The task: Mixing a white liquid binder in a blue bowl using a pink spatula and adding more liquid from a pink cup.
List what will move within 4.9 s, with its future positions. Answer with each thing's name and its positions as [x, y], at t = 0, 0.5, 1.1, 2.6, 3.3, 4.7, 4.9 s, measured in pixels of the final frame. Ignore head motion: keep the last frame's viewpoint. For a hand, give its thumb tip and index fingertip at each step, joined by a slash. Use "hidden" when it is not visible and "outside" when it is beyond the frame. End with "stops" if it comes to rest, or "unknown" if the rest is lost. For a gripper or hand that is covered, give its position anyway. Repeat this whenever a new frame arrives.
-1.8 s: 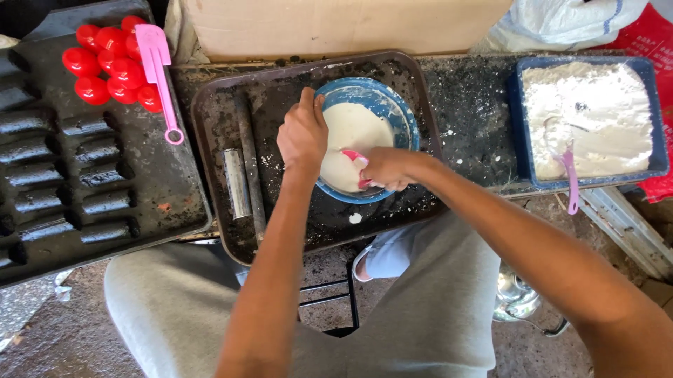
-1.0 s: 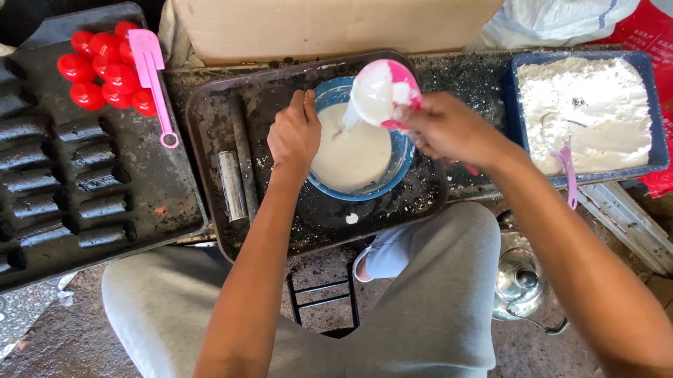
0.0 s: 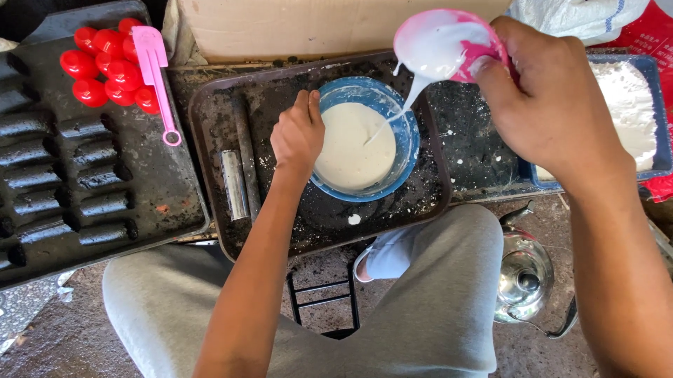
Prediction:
pink plastic paddle spoon: [448, 47] [380, 106] [345, 138] [374, 125] [352, 178] [333, 167] [343, 184]
left hand: [314, 96]/[313, 107] [316, 95]/[315, 111] [320, 94]/[314, 95] [318, 96]/[314, 107] [326, 101]/[319, 97] [337, 95]/[330, 102] [337, 99]/[331, 104]
right hand: [486, 62]/[487, 74] [407, 126]/[404, 110] [359, 141]/[361, 141] [406, 130]/[400, 137] [389, 182]/[377, 177] [358, 175]/[358, 181] [377, 182]/[359, 173]

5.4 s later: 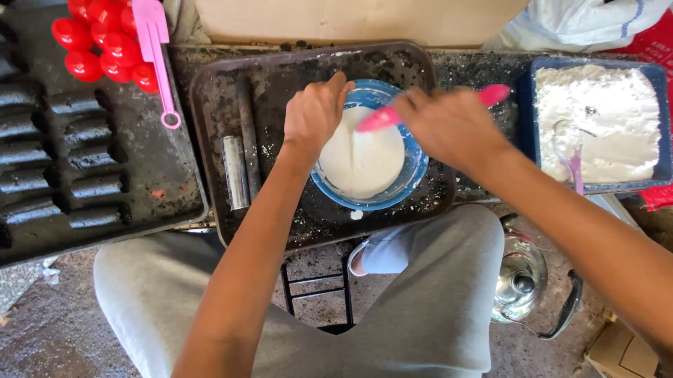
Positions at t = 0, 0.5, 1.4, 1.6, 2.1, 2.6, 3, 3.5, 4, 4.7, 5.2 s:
pink plastic paddle spoon: [382, 119] [394, 130] [353, 168] [357, 156] [408, 111] [468, 85] [503, 64] [536, 38] [398, 108] [359, 151] [396, 186]
round blue bowl: [368, 144] [376, 143] [377, 148] [380, 147] [381, 145] [384, 147] [383, 147] [383, 148] [381, 146] [384, 146] [386, 143]
left hand: [349, 87]/[336, 94] [349, 88]/[334, 89] [352, 87]/[335, 96] [353, 88]/[337, 99] [350, 90]/[336, 109] [351, 93]/[336, 108] [351, 93]/[335, 109] [351, 93]/[334, 111] [355, 94]/[336, 96] [356, 93]/[340, 86] [356, 95]/[343, 90]
right hand: [417, 107]/[414, 110] [431, 130]/[430, 138] [368, 179]/[367, 188] [369, 171]/[367, 182] [430, 130]/[422, 146] [487, 101]/[511, 134] [526, 86]/[554, 124] [557, 61]/[590, 103] [434, 118]/[426, 109] [376, 161]/[377, 164] [434, 189]/[421, 189]

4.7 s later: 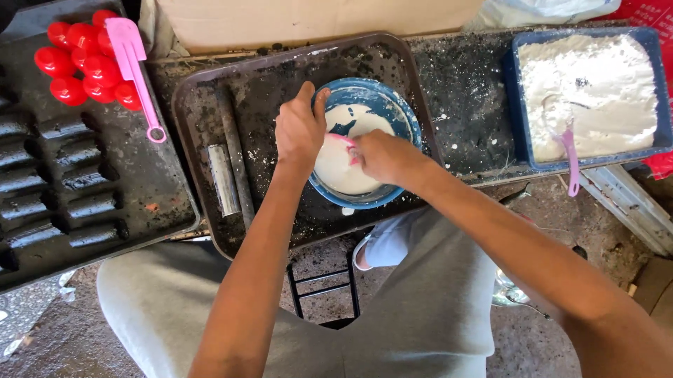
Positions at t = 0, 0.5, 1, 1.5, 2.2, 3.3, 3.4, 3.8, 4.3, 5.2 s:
pink plastic paddle spoon: [340, 150] [374, 183] [376, 108] [350, 132] [371, 180] [383, 107] [378, 111] [360, 119] [338, 167] [419, 109]
left hand: [328, 94]/[313, 88] [329, 95]/[318, 92] [328, 97]/[317, 99] [327, 91]/[320, 99] [332, 98]/[320, 103] [330, 100]/[317, 102] [330, 98]/[319, 100] [325, 91]/[324, 108] [328, 93]/[320, 98] [327, 96]/[314, 108]
right hand: [356, 159]/[359, 161] [410, 183]/[399, 184] [409, 120]/[407, 110] [367, 143]/[373, 147] [406, 180]/[396, 172] [419, 122]/[416, 113] [408, 129]/[410, 127] [374, 129]/[383, 130] [363, 170]/[362, 168] [464, 108]/[471, 99]

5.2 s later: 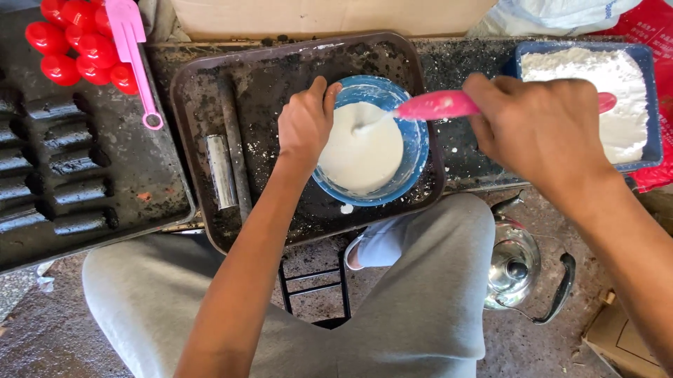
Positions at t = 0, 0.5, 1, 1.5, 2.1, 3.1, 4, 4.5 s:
pink plastic paddle spoon: [434, 106] [385, 113] [354, 141] [356, 176] [387, 145] [474, 79] [449, 91] [433, 83]
left hand: [337, 88]/[322, 100] [337, 89]/[324, 95] [338, 84]/[325, 94] [344, 90]/[329, 99] [345, 91]/[332, 89] [343, 91]/[330, 96] stops
right hand: [480, 107]/[488, 98] [418, 127]/[416, 129] [367, 149]/[371, 159] [374, 176]/[382, 193] [414, 162]/[407, 179] [510, 101]/[519, 124] [493, 93]/[505, 104] [475, 96]/[483, 108]

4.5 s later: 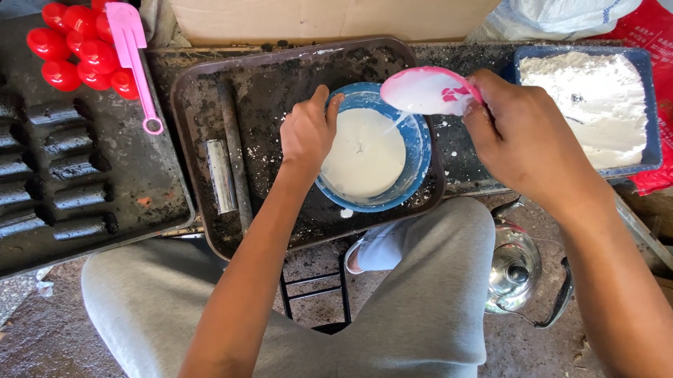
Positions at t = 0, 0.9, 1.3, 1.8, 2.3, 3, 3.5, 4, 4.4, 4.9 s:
pink plastic paddle spoon: [427, 91] [413, 114] [393, 120] [385, 113] [389, 121] [362, 99] [345, 116] [341, 165] [381, 161] [379, 103]
round blue bowl: [371, 147] [371, 147] [371, 146] [369, 146] [368, 146] [354, 133] [354, 136] [357, 137] stops
left hand: [340, 99]/[325, 104] [338, 98]/[324, 107] [338, 98]/[323, 107] [336, 99]/[325, 108] [338, 97]/[325, 100] [319, 87]/[305, 83] [320, 82]/[312, 90] [323, 86]/[312, 92] [322, 87]/[311, 89] [321, 90]/[314, 95]
right hand: [468, 105]/[477, 116] [456, 117]/[454, 105] [425, 122]/[441, 123] [427, 129]/[423, 129] [418, 133]/[422, 125] [389, 116]/[385, 104] [370, 127]/[359, 121] [380, 172]/[356, 159] [443, 154]/[409, 153] [411, 115]/[407, 109]

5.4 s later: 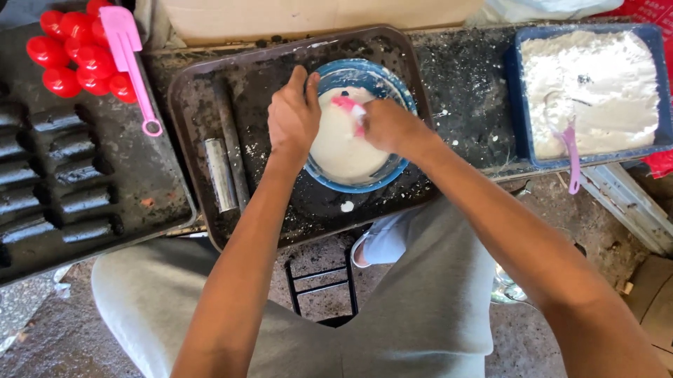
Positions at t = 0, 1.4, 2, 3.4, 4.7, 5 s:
pink plastic paddle spoon: [349, 113] [361, 92] [330, 140] [374, 120] [376, 120] [409, 86]
left hand: [314, 77]/[307, 91] [317, 83]/[306, 88] [311, 79]/[304, 96] [323, 83]/[312, 87] [326, 86]/[315, 95] [325, 89]/[315, 88]
right hand: [364, 126]/[364, 131] [389, 94]/[392, 102] [341, 141]/[351, 148] [399, 129]/[405, 129] [390, 135]/[408, 160] [426, 107]/[448, 141]

